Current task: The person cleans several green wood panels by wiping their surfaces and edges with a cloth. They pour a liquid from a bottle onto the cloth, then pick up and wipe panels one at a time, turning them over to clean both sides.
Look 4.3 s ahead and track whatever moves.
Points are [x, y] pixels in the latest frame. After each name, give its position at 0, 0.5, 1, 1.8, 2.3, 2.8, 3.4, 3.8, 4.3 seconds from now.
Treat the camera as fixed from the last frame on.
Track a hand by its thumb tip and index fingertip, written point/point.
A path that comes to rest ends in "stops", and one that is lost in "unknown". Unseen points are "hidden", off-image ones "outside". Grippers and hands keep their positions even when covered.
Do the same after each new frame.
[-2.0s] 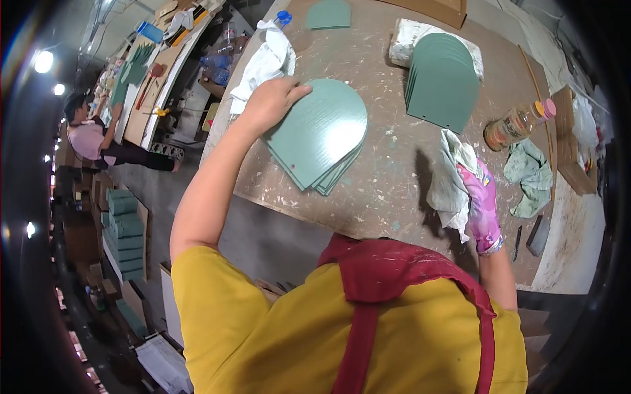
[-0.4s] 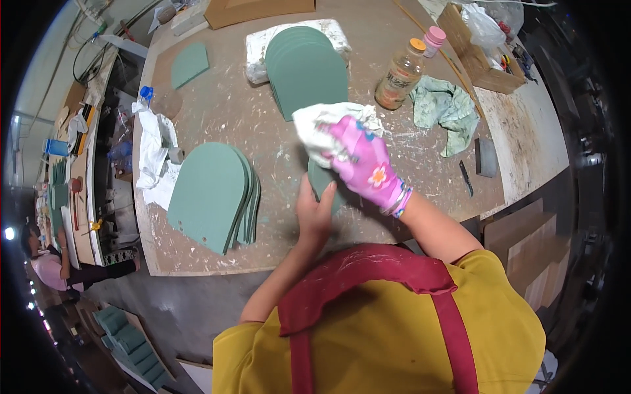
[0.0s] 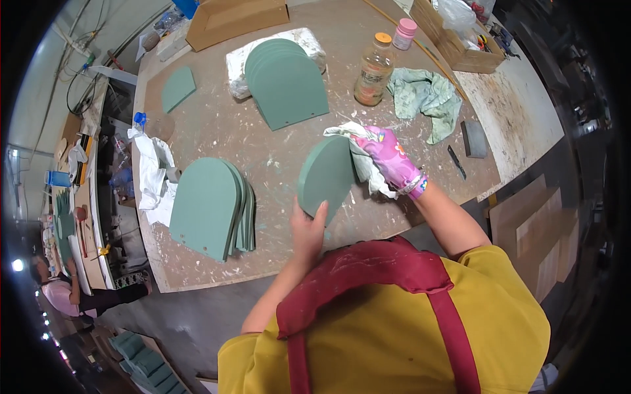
white wiping cloth: [363, 158] [334, 169] [336, 166] [388, 136] [376, 143] [409, 162] [330, 140] [380, 136] [342, 174]
green arched wood panel: [326, 179] [331, 191] [335, 203] [368, 158] [364, 179] [370, 174] [320, 183] [345, 186] [356, 222]
left hand: [321, 200]/[310, 187] [337, 209]/[335, 193] [344, 202]/[342, 185] [367, 171]/[346, 141] [358, 189]/[366, 162] [355, 194]/[358, 168] [334, 184]/[331, 177] [323, 180]/[317, 165] [341, 212]/[336, 196]
right hand: [355, 138]/[350, 135] [339, 213]/[323, 192] [334, 199]/[336, 179] [379, 118]/[374, 115] [382, 169]/[377, 146] [408, 147]/[401, 136] [328, 160]/[329, 138] [381, 114]/[377, 105] [340, 176]/[337, 157]

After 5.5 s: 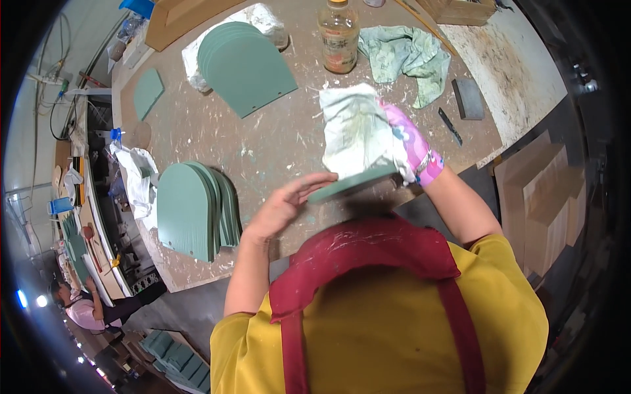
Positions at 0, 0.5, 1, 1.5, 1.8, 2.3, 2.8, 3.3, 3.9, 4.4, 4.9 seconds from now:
white wiping cloth: [357, 130] [368, 144] [371, 141] [372, 140] [375, 137] [376, 148] [380, 131] [329, 172] [343, 133] [325, 110] [326, 116]
plastic bottle with orange cap: [339, 36] [337, 30] [296, 150] [288, 144] [294, 141] [342, 42] stops
green arched wood panel: [355, 184] [355, 215] [355, 215] [355, 215] [355, 215] [355, 215] [361, 190] [340, 176] [309, 157] [309, 147] [312, 152]
left hand: [313, 199]/[328, 177] [358, 42]/[324, 13] [313, 158]/[313, 122] [294, 144]/[313, 116] [300, 145]/[319, 111] [348, 57]/[319, 27] [332, 206]/[333, 190] [324, 184]/[326, 170] [297, 183]/[290, 170] [303, 170]/[297, 155] [313, 165]/[309, 152]
right hand: [373, 104]/[350, 105] [381, 117]/[362, 113] [398, 120]/[370, 115] [401, 119]/[372, 115] [398, 121]/[371, 116] [393, 134]/[373, 128] [404, 118]/[384, 112] [348, 180]/[349, 142] [344, 112]/[330, 104] [328, 117]/[321, 102] [327, 138]/[324, 118]

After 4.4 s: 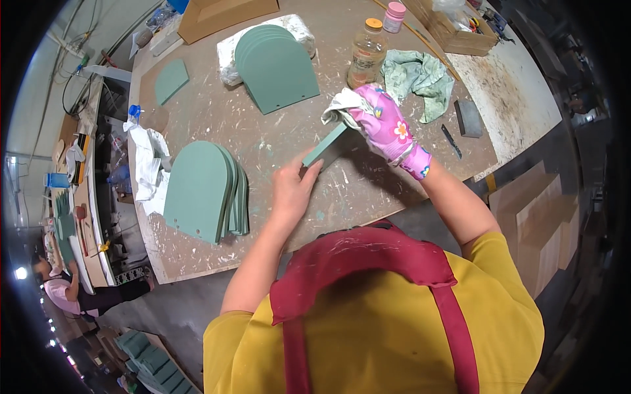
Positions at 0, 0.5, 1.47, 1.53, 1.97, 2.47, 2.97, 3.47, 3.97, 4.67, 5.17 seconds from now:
white wiping cloth: [345, 108] [346, 114] [332, 109] [322, 109] [372, 135] [305, 139] [365, 179] [377, 197] [416, 165] [367, 153] [333, 158]
green arched wood panel: [327, 142] [328, 148] [316, 140] [309, 140] [322, 158] [332, 200] [341, 207] [330, 190] [329, 178] [358, 205] [358, 213]
left hand: [318, 164]/[313, 151] [327, 161]/[324, 150] [325, 146]/[320, 134] [318, 148]/[313, 137] [289, 146]/[289, 135] [311, 167]/[307, 152] [324, 191]/[322, 183] [302, 168]/[303, 161] [299, 144]/[300, 139] [333, 173]/[332, 167] [341, 190]/[333, 166]
right hand: [348, 114]/[342, 102] [346, 132]/[344, 116] [328, 120]/[337, 104] [319, 118]/[328, 104] [377, 107]/[369, 105] [306, 156]/[298, 132] [356, 162]/[350, 153] [371, 170]/[363, 162] [424, 140]/[418, 128] [355, 155]/[348, 143] [332, 173]/[328, 155]

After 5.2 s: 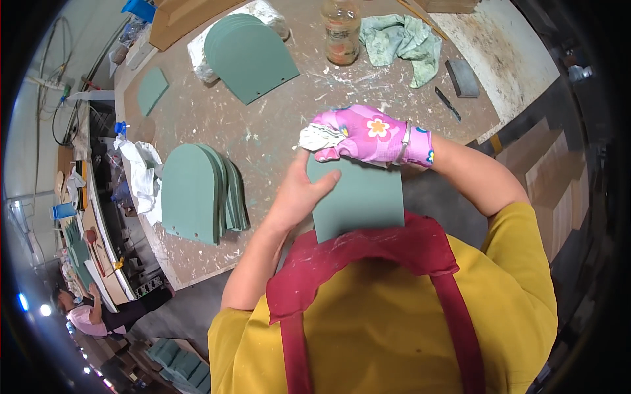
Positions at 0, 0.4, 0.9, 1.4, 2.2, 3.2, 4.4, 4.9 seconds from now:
white wiping cloth: [321, 137] [320, 127] [334, 112] [336, 113] [390, 101] [387, 144] [362, 94] [391, 101]
green arched wood panel: [357, 192] [354, 189] [346, 179] [348, 177] [341, 171] [337, 163] [303, 107] [309, 108]
left hand: [336, 169]/[325, 144] [331, 169]/[321, 150] [317, 149]/[316, 140] [320, 151]/[320, 140] [314, 180]/[311, 159] [309, 160]/[307, 142] [275, 114]/[274, 103] [272, 123]/[270, 110]
right hand: [322, 153]/[316, 134] [314, 138]/[310, 122] [330, 122]/[326, 111] [332, 123]/[328, 105] [371, 80]/[367, 91] [366, 123]/[355, 114] [370, 110]/[362, 94] [394, 80]/[384, 76]

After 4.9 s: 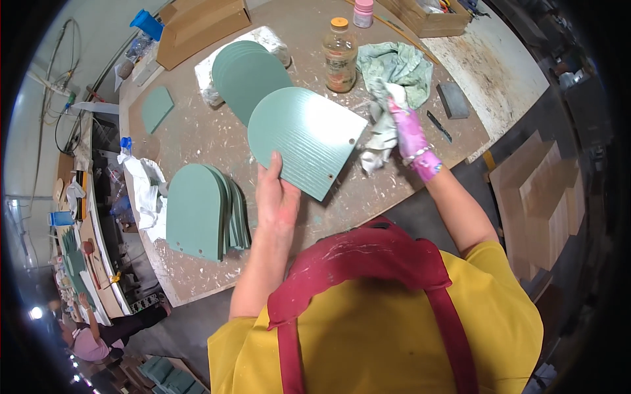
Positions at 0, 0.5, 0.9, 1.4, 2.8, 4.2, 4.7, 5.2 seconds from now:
white wiping cloth: [381, 128] [336, 142] [320, 100] [326, 109] [289, 199] [257, 119] [325, 86] [265, 143]
green arched wood panel: [306, 138] [267, 146] [287, 178] [284, 193] [341, 225] [209, 135] [225, 128] [237, 116]
left hand: [272, 152]/[270, 139] [274, 129]/[296, 113] [304, 156]/[343, 151] [313, 166]/[344, 178] [310, 209]/[304, 186] [191, 162]/[183, 141] [202, 161]/[193, 144] [221, 148]/[213, 133]
right hand: [382, 108]/[374, 105] [334, 158]/[321, 123] [306, 97]/[307, 80] [309, 104]/[298, 98] [309, 209]/[282, 187] [277, 151]/[246, 115] [325, 76]/[320, 60] [281, 163]/[264, 142]

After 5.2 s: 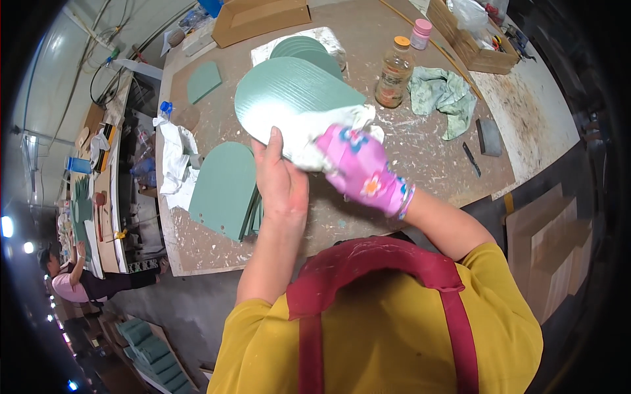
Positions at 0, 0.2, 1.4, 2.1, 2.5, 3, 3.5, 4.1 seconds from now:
white wiping cloth: [320, 136] [333, 141] [299, 148] [290, 136] [360, 155] [381, 172] [357, 123] [391, 155]
green arched wood panel: [294, 103] [303, 108] [278, 180] [300, 195] [271, 196] [210, 192] [218, 192] [218, 192]
green arched wood panel: [317, 62] [317, 62] [317, 62] [317, 62] [317, 62] [317, 62] [309, 79] [322, 123]
left hand: [275, 129]/[269, 113] [279, 133]/[273, 117] [249, 193]/[242, 170] [275, 204]/[267, 183] [232, 214]/[225, 191] [224, 203]/[215, 174] [306, 110]/[277, 104] [316, 135]/[308, 128]
right hand: [331, 158]/[320, 135] [325, 171]/[313, 149] [325, 171]/[307, 151] [298, 166]/[285, 142] [346, 124]/[335, 121] [381, 140]/[359, 138] [349, 95]/[344, 91] [387, 119]/[382, 110]

